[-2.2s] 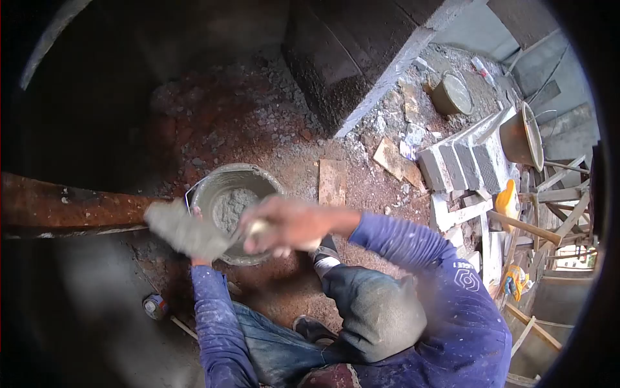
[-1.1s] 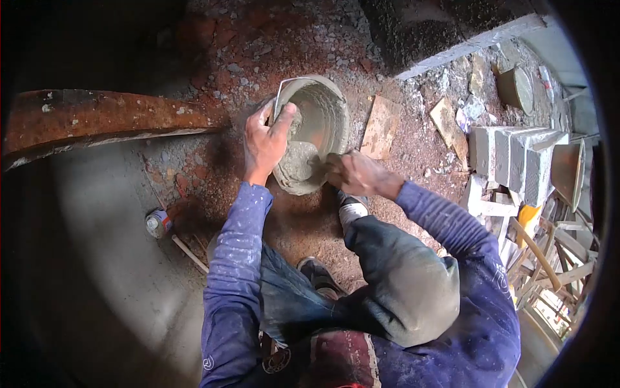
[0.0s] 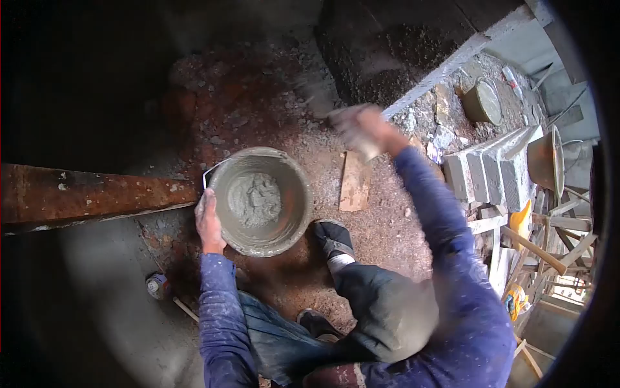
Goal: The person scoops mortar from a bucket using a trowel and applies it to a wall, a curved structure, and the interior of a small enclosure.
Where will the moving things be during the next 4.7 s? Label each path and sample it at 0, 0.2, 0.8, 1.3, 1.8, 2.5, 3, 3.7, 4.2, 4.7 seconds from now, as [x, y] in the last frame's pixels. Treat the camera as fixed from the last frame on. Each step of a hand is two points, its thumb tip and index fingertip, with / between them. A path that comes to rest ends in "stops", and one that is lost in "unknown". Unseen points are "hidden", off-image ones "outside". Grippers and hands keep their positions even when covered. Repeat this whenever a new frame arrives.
steel trowel with pale handle: [327, 105] [475, 56] [289, 215] [274, 195] [245, 122] [294, 169] [277, 199] [335, 46] [297, 163] [281, 215]
mortar-coated bucket with wire handle: [259, 202] [263, 199] [283, 202] [267, 204] [255, 204] [287, 194] [271, 203] [256, 201] [290, 187] [274, 203]
left hand: [208, 191]/[218, 185] [215, 181]/[224, 176] [265, 176]/[262, 172] [228, 189]/[229, 185] [204, 200]/[212, 193] [273, 163]/[267, 164] [234, 187]/[237, 183] [206, 198]/[211, 195] [272, 152]/[268, 152] [247, 183]/[248, 182]
right hand: [344, 118]/[334, 120] [482, 103]/[467, 92] [309, 215]/[315, 205] [307, 216]/[302, 198] [282, 134]/[273, 137] [315, 188]/[321, 184] [312, 221]/[307, 203] [333, 65]/[328, 67] [326, 176]/[331, 173] [307, 230]/[307, 218]

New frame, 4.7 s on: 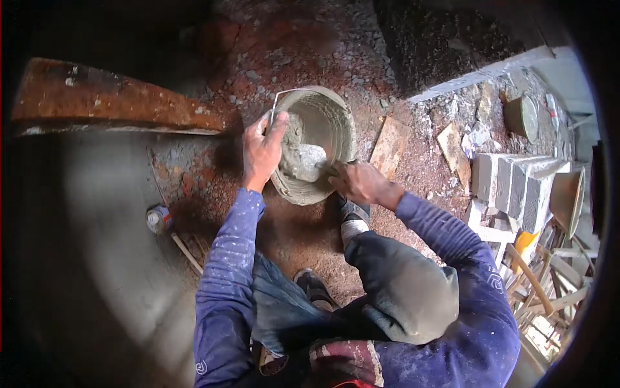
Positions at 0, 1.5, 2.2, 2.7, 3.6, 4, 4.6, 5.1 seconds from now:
steel trowel with pale handle: [310, 162] [315, 128] [295, 156] [293, 132] [363, 113] [321, 139] [239, 134] [519, 204]
mortar-coated bucket with wire handle: [310, 145] [319, 138] [314, 125] [281, 132] [330, 133] [333, 112] [279, 146] [312, 149]
left hand: [287, 117]/[285, 118] [305, 105]/[299, 101] [288, 119]/[284, 102] [233, 136]/[229, 129] [328, 116]/[319, 106] [315, 109]/[304, 100] [236, 151]/[230, 140] [290, 136]/[286, 133]
right hand: [335, 184]/[336, 172] [327, 151]/[328, 148] [320, 187]/[318, 171] [331, 164]/[333, 149] [392, 139]/[394, 125] [343, 176]/[337, 159] [310, 166]/[305, 137] [512, 267]/[515, 247]

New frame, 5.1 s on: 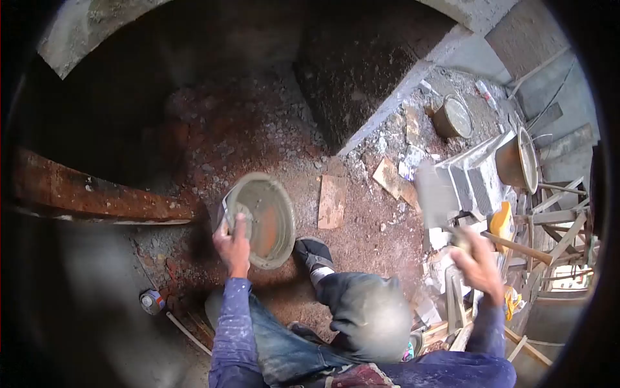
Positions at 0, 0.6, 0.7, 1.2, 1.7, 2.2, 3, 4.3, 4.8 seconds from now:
steel trowel with pale handle: [439, 201] [274, 182] [270, 205] [246, 203] [321, 56] [287, 179] [253, 221] [271, 179] [253, 225]
mortar-coated bucket with wire handle: [259, 220] [276, 177] [278, 182] [240, 204] [234, 220] [260, 198] [253, 199] [259, 192] [254, 196]
left hand: [239, 214]/[237, 213] [273, 169]/[266, 151] [271, 176]/[264, 161] [206, 212]/[204, 209] [200, 226]/[198, 227] [245, 184]/[240, 181] [228, 188]/[228, 185] [240, 180]/[235, 175] [232, 184]/[229, 179]
right hand: [452, 252]/[453, 235] [295, 205]/[298, 196] [289, 223]/[290, 214] [282, 226]/[282, 215] [350, 94]/[337, 89] [317, 198]/[313, 184] [277, 241]/[272, 230] [297, 202]/[295, 196] [280, 231]/[277, 224]

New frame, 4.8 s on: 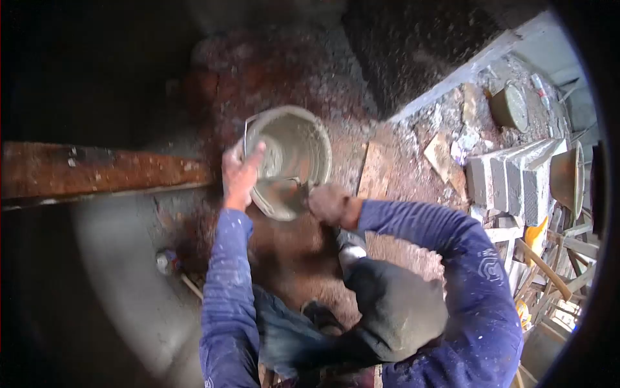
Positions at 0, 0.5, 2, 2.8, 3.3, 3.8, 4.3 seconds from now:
steel trowel with pale handle: [284, 192] [284, 180] [262, 187] outside [346, 124] [441, 238] [498, 266]
mortar-coated bucket with wire handle: [288, 161] [285, 162] [270, 162] [260, 167] [276, 166] [370, 177] [443, 165]
left hand: [262, 144]/[260, 138] [259, 143]/[258, 137] [235, 172]/[233, 162] [219, 175]/[219, 171] [250, 165]/[244, 157] [339, 173]/[327, 153] [435, 151]/[419, 128]
right hand: [314, 203]/[312, 193] [311, 178]/[308, 167] [288, 213]/[287, 197] outside [364, 164]/[366, 155] [437, 285]/[449, 261] [488, 313]/[490, 296]

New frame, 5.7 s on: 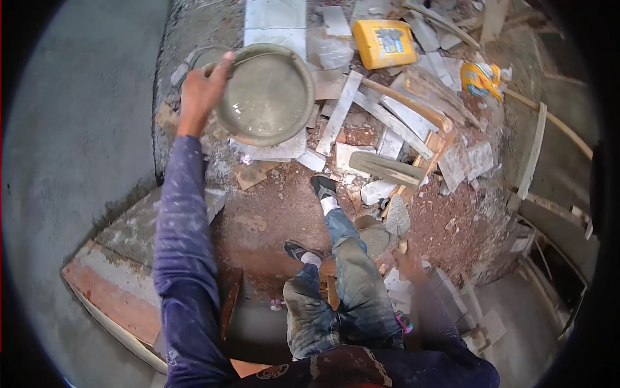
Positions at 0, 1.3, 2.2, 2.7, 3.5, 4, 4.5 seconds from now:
steel trowel with pale handle: [398, 221] [292, 251] [260, 259] [252, 254] [206, 292] [223, 269] [238, 256]
mortar-coated bucket with wire handle: [263, 95] [248, 260] [254, 255] stops
left hand: [233, 59]/[218, 72] [247, 270]/[250, 267] [290, 279]/[290, 277] [307, 267]/[308, 262] [291, 295]/[281, 280] [269, 285]/[268, 279] [274, 287]/[272, 280]
right hand: [393, 250]/[401, 248] [309, 263]/[308, 255] [259, 256]/[262, 252] [265, 254]/[259, 248] [208, 284]/[208, 282] [231, 271]/[227, 265] [252, 259]/[247, 256]

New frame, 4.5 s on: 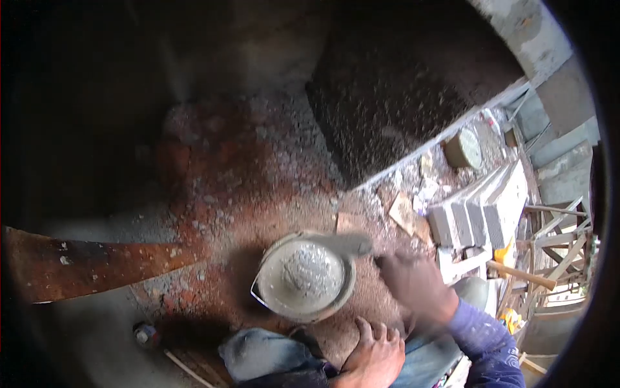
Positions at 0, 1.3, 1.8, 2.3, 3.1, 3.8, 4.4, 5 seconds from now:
steel trowel with pale handle: [347, 244] [361, 40] [339, 264] [326, 275] [371, 81] [321, 273] [312, 261] [527, 196]
left hand: [396, 352]/[392, 337] [404, 347]/[405, 324] [407, 342]/[404, 324] [413, 342]/[421, 322] [397, 354]/[395, 346] [399, 357]/[396, 348] [404, 357]/[400, 347] [410, 355]/[407, 340]
right hand: [388, 274]/[387, 261] [361, 37]/[343, 29] [371, 280]/[380, 271] [364, 284]/[365, 277] [415, 155]/[403, 143] [342, 278]/[348, 281] [350, 286]/[350, 269] [541, 254]/[530, 232]

